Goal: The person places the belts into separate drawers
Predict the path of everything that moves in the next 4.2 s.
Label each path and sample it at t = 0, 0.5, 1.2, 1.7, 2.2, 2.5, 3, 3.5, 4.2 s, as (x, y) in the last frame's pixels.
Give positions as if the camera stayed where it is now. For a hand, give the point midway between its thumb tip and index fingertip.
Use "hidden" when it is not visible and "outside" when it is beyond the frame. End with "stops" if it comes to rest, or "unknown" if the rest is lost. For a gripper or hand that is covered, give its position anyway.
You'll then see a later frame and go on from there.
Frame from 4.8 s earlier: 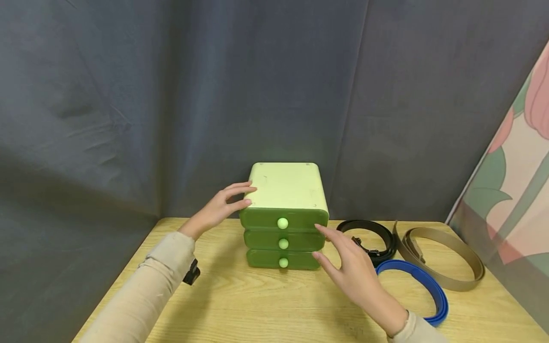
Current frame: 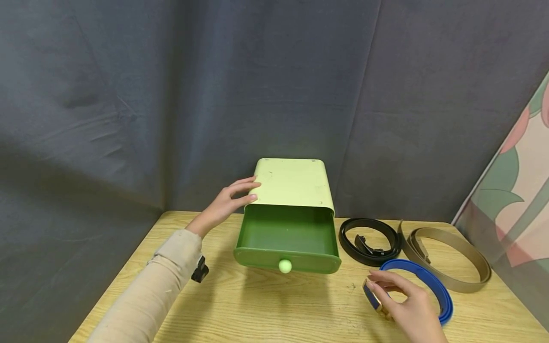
coiled blue belt: (413, 289) (413, 289) (413, 289) (412, 291) (411, 291) (412, 292) (413, 286) (411, 276) (402, 259)
right hand: (374, 278) (388, 279) (386, 284) (381, 293) (382, 297) (383, 298) (390, 292) (399, 288) (406, 272)

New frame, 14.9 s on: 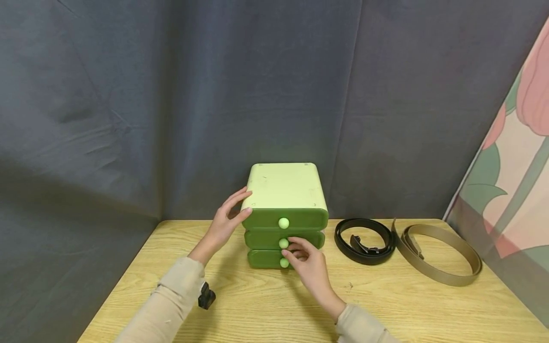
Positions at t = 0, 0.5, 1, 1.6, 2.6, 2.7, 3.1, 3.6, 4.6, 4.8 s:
green drawer with round knob: (284, 240) (284, 240) (284, 242) (285, 252) (285, 276) stops
right hand: (291, 245) (288, 244) (288, 246) (289, 261) (290, 286) (290, 287) (291, 288) (318, 293) (357, 249) (358, 242)

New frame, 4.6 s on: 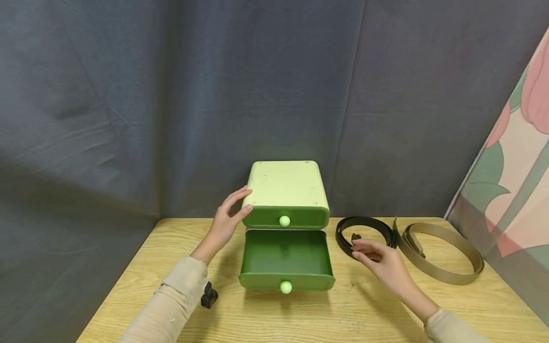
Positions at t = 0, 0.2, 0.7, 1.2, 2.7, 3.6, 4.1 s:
coiled black belt: (365, 237) (365, 237) (365, 237) (365, 238) (366, 243) (368, 257) (354, 261)
right hand: (358, 248) (359, 241) (359, 238) (358, 247) (363, 249) (373, 270) (360, 279)

